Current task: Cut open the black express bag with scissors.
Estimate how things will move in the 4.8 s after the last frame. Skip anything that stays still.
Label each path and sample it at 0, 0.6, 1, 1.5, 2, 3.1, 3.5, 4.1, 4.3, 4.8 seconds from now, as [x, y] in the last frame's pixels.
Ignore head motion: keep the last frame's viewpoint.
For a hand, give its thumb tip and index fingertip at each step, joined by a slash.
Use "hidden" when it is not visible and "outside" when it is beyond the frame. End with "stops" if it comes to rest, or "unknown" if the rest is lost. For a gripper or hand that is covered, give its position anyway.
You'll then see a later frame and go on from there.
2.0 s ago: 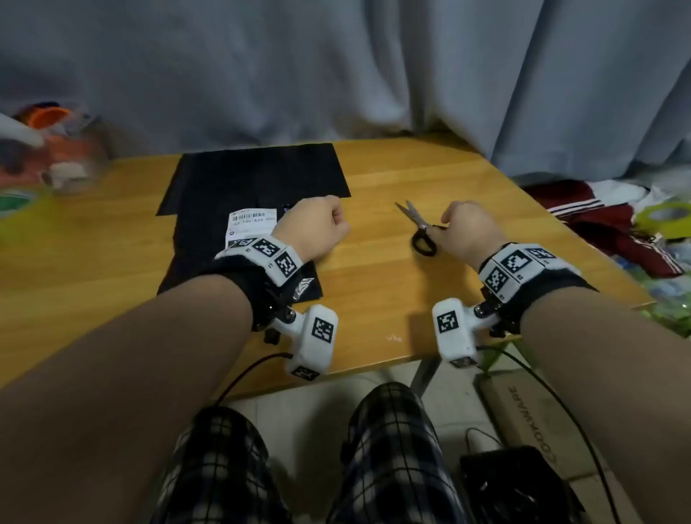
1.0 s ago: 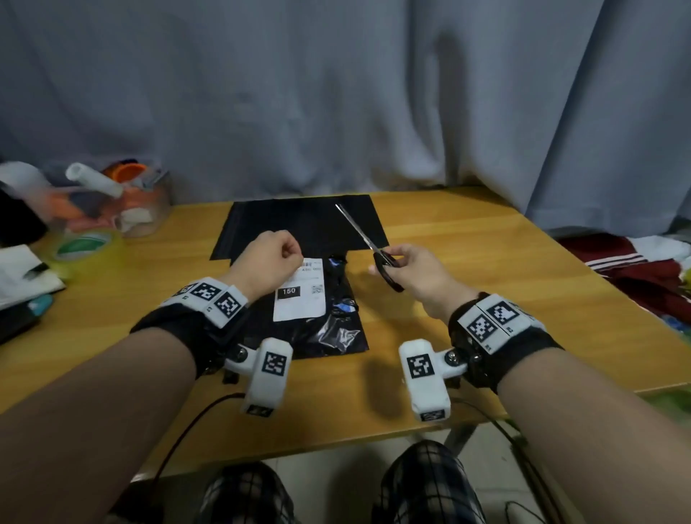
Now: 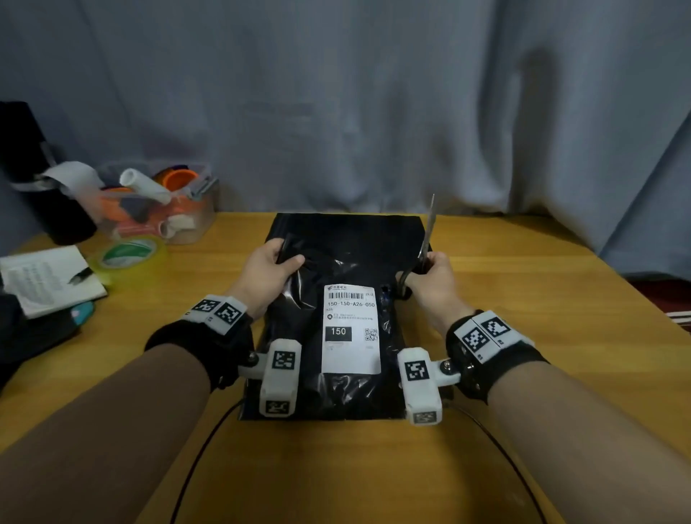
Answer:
black-handled scissors: [423, 251] [477, 182] [504, 180] [452, 181] [485, 232] [490, 240] [497, 230] [494, 232] [489, 233] [478, 232]
black express bag with label: [333, 330] [354, 268] [363, 297] [356, 336] [382, 342] [391, 365] [394, 378] [392, 374] [393, 375] [398, 380]
white shipping label: [351, 328] [358, 278] [369, 287] [357, 313] [366, 309] [373, 310] [374, 314] [373, 313] [373, 313] [371, 328]
left hand: [302, 254]/[305, 249] [296, 160]/[294, 145] [278, 169]/[268, 161] [370, 200]/[369, 145] [401, 189]/[403, 194] [418, 193]/[411, 199] stops
right hand: [396, 273]/[413, 261] [423, 204]/[455, 190] [440, 193]/[476, 181] [413, 218]/[434, 195] [451, 269]/[466, 211] [484, 286]/[489, 227] [485, 277]/[496, 222] [487, 274]/[508, 223] [486, 268]/[517, 226] [464, 278]/[486, 220]

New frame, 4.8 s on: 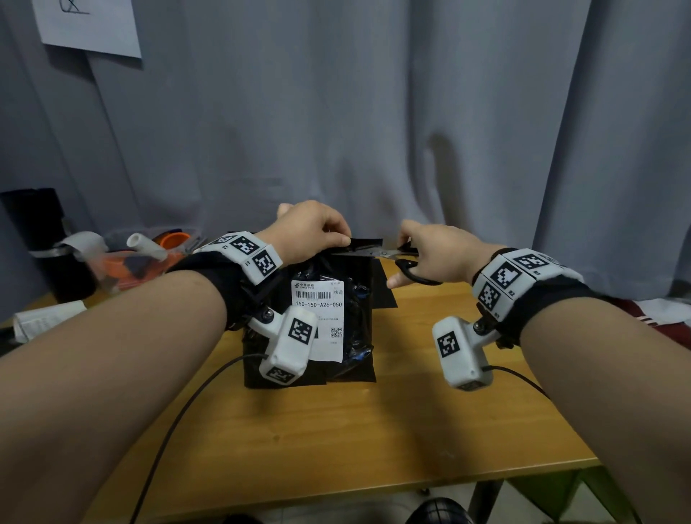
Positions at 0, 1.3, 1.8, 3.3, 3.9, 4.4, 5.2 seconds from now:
black-handled scissors: [393, 254] [378, 257] [394, 255] [370, 243] [346, 244] [345, 252] [334, 253]
black express bag with label: [315, 311] [311, 308] [331, 294] [326, 300] [320, 294] [316, 299] [310, 310]
white shipping label: [321, 319] [325, 315] [341, 303] [339, 305] stops
left hand: [350, 232]/[350, 236] [318, 235]/[315, 234] [332, 229]/[330, 230] [341, 226]/[341, 228] [327, 223]/[327, 226] [297, 236]/[295, 233] [303, 233]/[303, 235]
right hand: [385, 285]/[400, 246] [378, 281]/[393, 251] [386, 283]/[407, 252] [368, 267]/[379, 237] [346, 271]/[357, 239] [345, 279]/[357, 251] [333, 279]/[343, 250]

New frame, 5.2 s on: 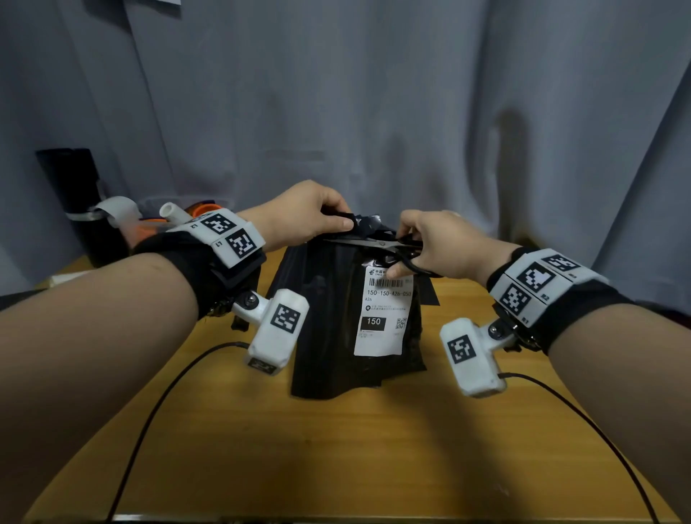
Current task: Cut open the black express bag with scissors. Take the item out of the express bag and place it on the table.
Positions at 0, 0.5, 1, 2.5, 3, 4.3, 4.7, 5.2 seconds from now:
black-handled scissors: [387, 246] [377, 262] [369, 264] [334, 293] [321, 305] [545, 337] [518, 348] [516, 350]
black express bag with label: [356, 311] [345, 324] [340, 330] [351, 358] [338, 355] [338, 355] [338, 355] [366, 377]
black plastic strip: hidden hidden hidden hidden [294, 258] [505, 328] [485, 330] [485, 330]
white shipping label: [383, 310] [365, 312] [360, 314] [373, 336] [360, 339] [360, 339] [360, 339] [373, 349]
left hand: [353, 221]/[352, 223] [337, 241]/[337, 238] [317, 241]/[318, 241] [324, 272]/[320, 270] [291, 263]/[287, 261] [504, 333]/[476, 330] [455, 339]/[440, 320] [363, 340]/[342, 314]
right hand: [384, 277]/[396, 243] [379, 289]/[391, 261] [365, 297]/[374, 268] [330, 317]/[348, 287] [318, 329]/[334, 303] [543, 343]/[560, 359] [523, 348]/[538, 358] [426, 327]/[426, 315]

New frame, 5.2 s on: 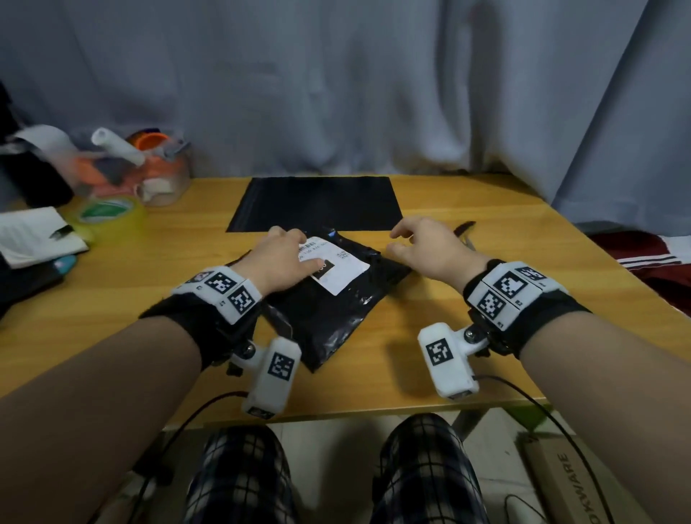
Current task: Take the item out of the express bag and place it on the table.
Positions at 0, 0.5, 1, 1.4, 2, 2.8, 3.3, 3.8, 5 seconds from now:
black express bag with label: [326, 292] [303, 279] [329, 280] [305, 268] [324, 257] [306, 190] [314, 217] [316, 213] [343, 229]
pair of blue-and-white packets: hidden hidden hidden hidden hidden hidden [291, 164] [321, 117] [445, 202]
white shipping label: [333, 265] [318, 263] [340, 273] [297, 250] hidden hidden hidden hidden hidden
left hand: [325, 260]/[304, 237] [282, 276]/[283, 236] [320, 312]/[346, 269] [356, 296]/[322, 261] [299, 233]/[300, 251] [302, 249]/[298, 212] [312, 253]/[295, 204] [285, 222]/[283, 193] [304, 236]/[307, 223]
right hand: [388, 243]/[390, 233] [347, 282]/[359, 285] [366, 254]/[380, 258] [355, 261]/[339, 239] [370, 253]/[372, 244] [327, 197]/[322, 209] [326, 165]/[323, 169] [381, 97]/[390, 116] [434, 241]/[432, 240]

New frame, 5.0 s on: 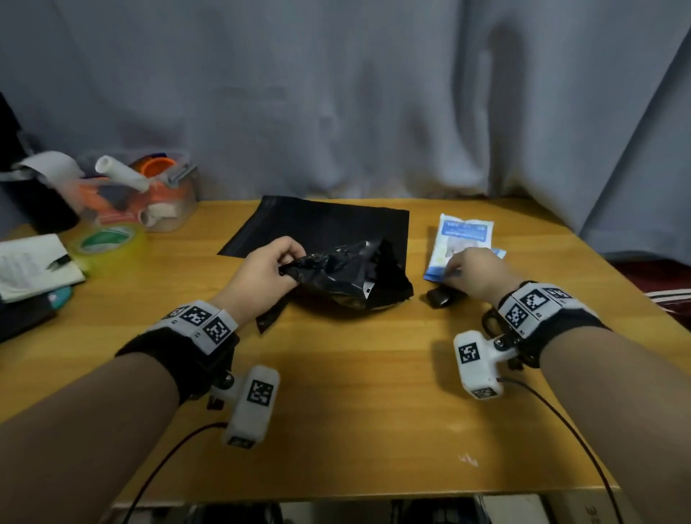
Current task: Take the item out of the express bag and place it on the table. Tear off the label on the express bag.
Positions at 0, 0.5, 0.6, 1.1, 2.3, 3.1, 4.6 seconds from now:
black express bag with label: [345, 276] [319, 283] [316, 282] [286, 273] [297, 244] [340, 204] [334, 203]
pair of blue-and-white packets: [461, 244] [436, 262] stops
blue-and-white packet: hidden hidden hidden hidden [360, 177] [476, 228] [480, 257]
white shipping label: hidden [339, 300] [332, 303] hidden hidden hidden [344, 209]
left hand: [304, 276]/[308, 264] [273, 275]/[279, 277] [259, 279]/[274, 277] [249, 283]/[258, 287] [269, 250]/[268, 240] [315, 207]/[311, 203] [261, 215]/[270, 226]
right hand: [448, 279]/[446, 276] [359, 301]/[353, 287] [355, 310]/[343, 287] [329, 293]/[319, 288] [423, 148]/[418, 154] [480, 238]/[483, 241] [415, 197]/[410, 211]

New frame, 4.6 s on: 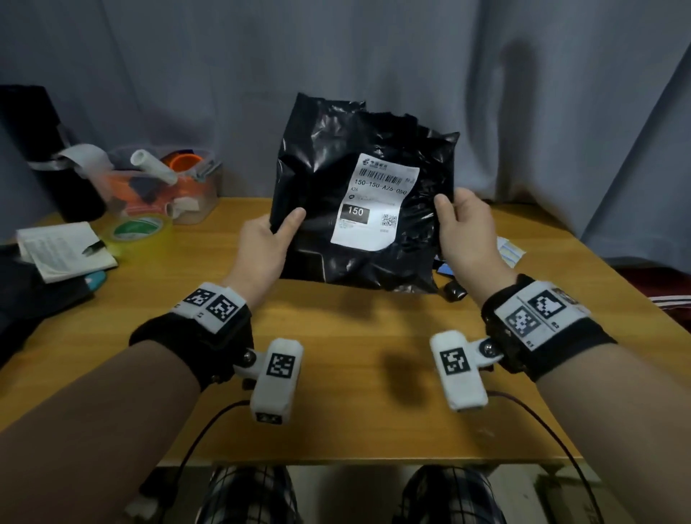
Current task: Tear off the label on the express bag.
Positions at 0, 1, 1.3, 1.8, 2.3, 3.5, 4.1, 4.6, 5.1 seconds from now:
black express bag with label: [365, 197] [355, 311] [362, 308] [355, 307] [350, 301] stops
white shipping label: [374, 202] [366, 309] [369, 305] [361, 301] [342, 303] [340, 302] [341, 302] stops
left hand: [299, 205]/[305, 216] [334, 329]/[340, 302] [341, 314]/[339, 296] [345, 349]/[337, 294] [338, 329]/[332, 291] [338, 344]/[328, 289] [339, 344]/[328, 290] [337, 330]/[327, 290] [336, 333]/[325, 286]
right hand: [439, 193]/[433, 207] [371, 361]/[373, 341] [360, 355]/[368, 333] [350, 336]/[364, 327] [337, 325]/[350, 311] [338, 328]/[348, 323] [341, 321]/[345, 319] [342, 325]/[343, 322] [343, 319]/[347, 318]

